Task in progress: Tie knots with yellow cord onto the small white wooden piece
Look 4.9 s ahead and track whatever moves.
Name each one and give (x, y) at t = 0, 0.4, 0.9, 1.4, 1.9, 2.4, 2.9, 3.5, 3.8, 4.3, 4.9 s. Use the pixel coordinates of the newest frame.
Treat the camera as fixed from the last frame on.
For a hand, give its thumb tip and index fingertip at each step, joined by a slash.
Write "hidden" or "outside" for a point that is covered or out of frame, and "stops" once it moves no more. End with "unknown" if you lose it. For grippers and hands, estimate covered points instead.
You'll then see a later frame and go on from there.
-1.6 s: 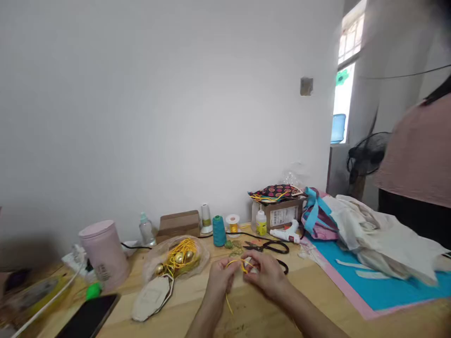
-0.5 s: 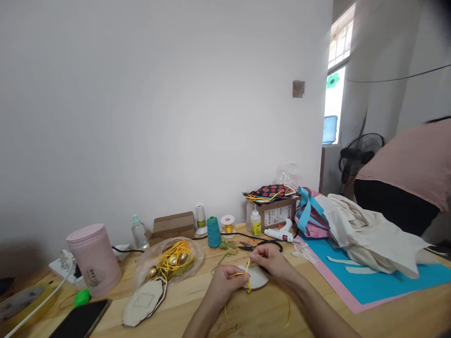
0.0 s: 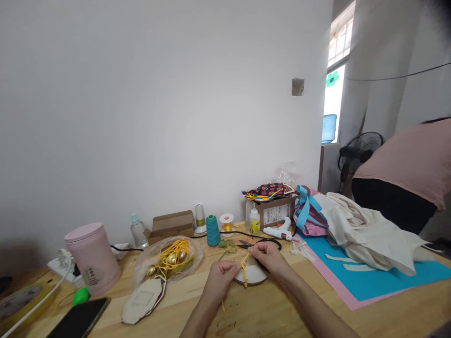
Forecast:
small white wooden piece: (252, 273) (245, 277) (247, 272) (245, 273) (240, 274) (233, 260) (234, 260) (234, 259) (236, 260) (237, 262) (246, 268)
left hand: (243, 266)/(249, 270) (236, 263)/(241, 270) (239, 263)/(245, 269) (238, 263)/(242, 270) (239, 264)/(247, 274) (236, 263)/(241, 273) (237, 263)/(241, 268) (236, 265)/(237, 264) (236, 264)/(237, 263) (237, 265)/(234, 255) (234, 267)/(233, 259)
right hand: (247, 249)/(252, 259) (247, 253)/(242, 259) (250, 255)/(244, 254) (248, 256)/(242, 255) (240, 259)/(234, 260) (237, 272)/(231, 261) (242, 263)/(239, 266) (239, 264)/(236, 267) (239, 265)/(236, 268) (240, 263)/(237, 269) (253, 241)/(255, 251)

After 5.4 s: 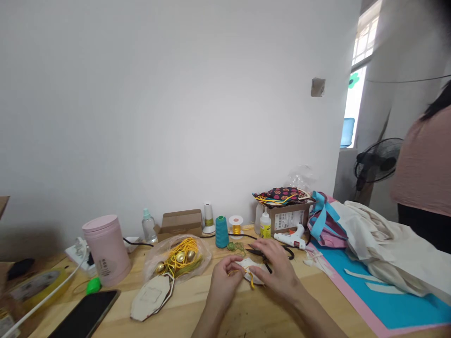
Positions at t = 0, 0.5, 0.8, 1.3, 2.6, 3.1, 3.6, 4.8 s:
small white wooden piece: (254, 270) (251, 273) (254, 276) (256, 276) (262, 276) (260, 278) (260, 280) (263, 284)
left hand: (243, 271)/(242, 260) (247, 270)/(245, 261) (253, 275)/(252, 275) (254, 273)/(254, 276) (255, 276)/(258, 273) (250, 266)/(255, 278) (251, 267)/(254, 269) (259, 276)/(263, 278)
right hand: (254, 266)/(252, 245) (250, 266)/(249, 275) (249, 267)/(249, 272) (250, 266)/(251, 273) (263, 249)/(263, 255) (264, 252)/(266, 259) (262, 249)/(264, 256) (261, 251)/(260, 256)

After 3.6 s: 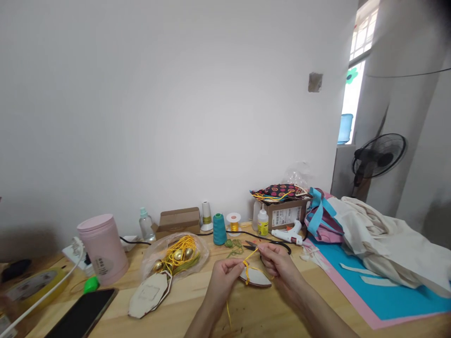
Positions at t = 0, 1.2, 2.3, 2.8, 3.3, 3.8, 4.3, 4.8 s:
yellow cord: (246, 265) (252, 273) (245, 268) (246, 270) (243, 265) (248, 267) (248, 271) (245, 267)
small white wooden piece: (256, 276) (259, 280) (250, 276) (245, 270) (252, 274) (253, 271) (254, 271) (243, 261)
left hand: (247, 263)/(251, 265) (256, 272)/(260, 273) (247, 262)/(247, 262) (245, 265)/(246, 269) (244, 264)/(245, 264) (251, 267)/(253, 267) (250, 264)/(252, 268) (245, 262)/(245, 265)
right hand: (258, 245)/(261, 253) (257, 248)/(256, 252) (243, 265)/(244, 268) (244, 266)/(242, 263) (249, 266)/(238, 259) (248, 257)/(247, 265) (250, 257)/(250, 265) (242, 275)/(245, 281)

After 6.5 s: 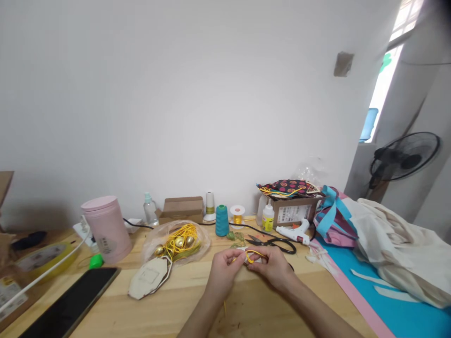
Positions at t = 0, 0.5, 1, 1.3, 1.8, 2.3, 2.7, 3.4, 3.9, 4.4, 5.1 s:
yellow cord: (249, 256) (244, 260) (249, 264) (252, 265) (251, 267) (249, 265) (246, 262) (249, 267) stops
small white wooden piece: (249, 255) (253, 263) (254, 264) (257, 263) (257, 265) (252, 265) (242, 255) (244, 255) (245, 256) (247, 258) (256, 263)
left hand: (247, 254)/(249, 256) (244, 253)/(245, 255) (250, 260)/(251, 264) (254, 264)/(255, 264) (252, 266)/(254, 270) (248, 259)/(248, 262) (249, 257)/(248, 268) (248, 258)/(250, 257) (247, 258)/(245, 255) (249, 259)/(245, 248) (247, 259)/(243, 251)
right hand: (247, 265)/(242, 252) (257, 255)/(250, 248) unknown

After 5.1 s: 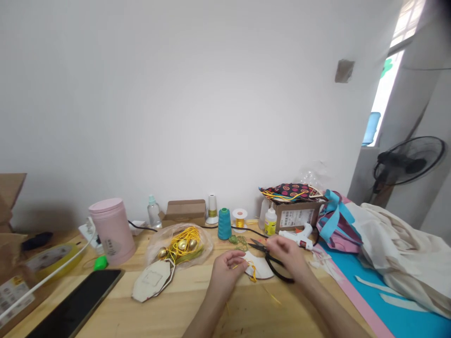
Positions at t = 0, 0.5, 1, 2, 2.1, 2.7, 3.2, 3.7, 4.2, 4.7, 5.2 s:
left hand: (250, 263)/(245, 254) (252, 264)/(251, 260) (252, 264)/(250, 264) (254, 265)/(257, 267) (254, 263)/(257, 267) (257, 268)/(262, 270) (250, 261)/(251, 265) stops
right hand: (269, 242)/(271, 253) (252, 263)/(250, 270) (258, 251)/(257, 259) (268, 242)/(270, 247) (268, 244)/(270, 247) (269, 241)/(265, 239) (248, 268)/(245, 252) (250, 268)/(249, 249) (250, 270)/(247, 250) (254, 261)/(255, 270) (259, 255)/(259, 261)

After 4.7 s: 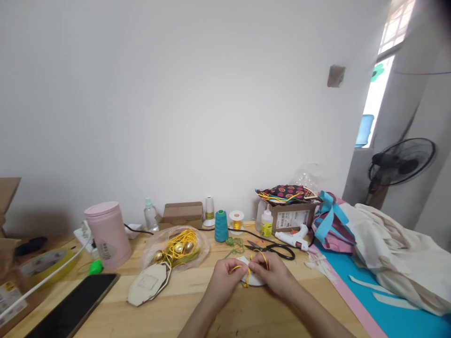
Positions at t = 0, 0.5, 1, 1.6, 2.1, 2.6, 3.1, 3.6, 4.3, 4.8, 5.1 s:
small white wooden piece: (252, 275) (254, 273) (252, 275) (248, 275) (248, 270) (250, 270) (249, 268) (249, 267) (240, 259) stops
left hand: (249, 265)/(250, 270) (249, 268)/(249, 268) (244, 265)/(244, 266) (246, 267)/(249, 267) (249, 265)/(251, 266) (248, 265)/(250, 264) (251, 264)/(253, 266) (250, 267)/(254, 270) (246, 266)/(250, 267) (246, 261)/(248, 267) (244, 261)/(244, 264)
right hand: (250, 263)/(250, 272) (255, 257)/(255, 263) (266, 244)/(265, 233) (247, 263)/(245, 267) (250, 259)/(250, 266) (251, 257)/(252, 266) (251, 260)/(253, 269) (257, 247)/(259, 253) (247, 269)/(240, 263) (249, 265)/(243, 269) (248, 267)/(240, 264)

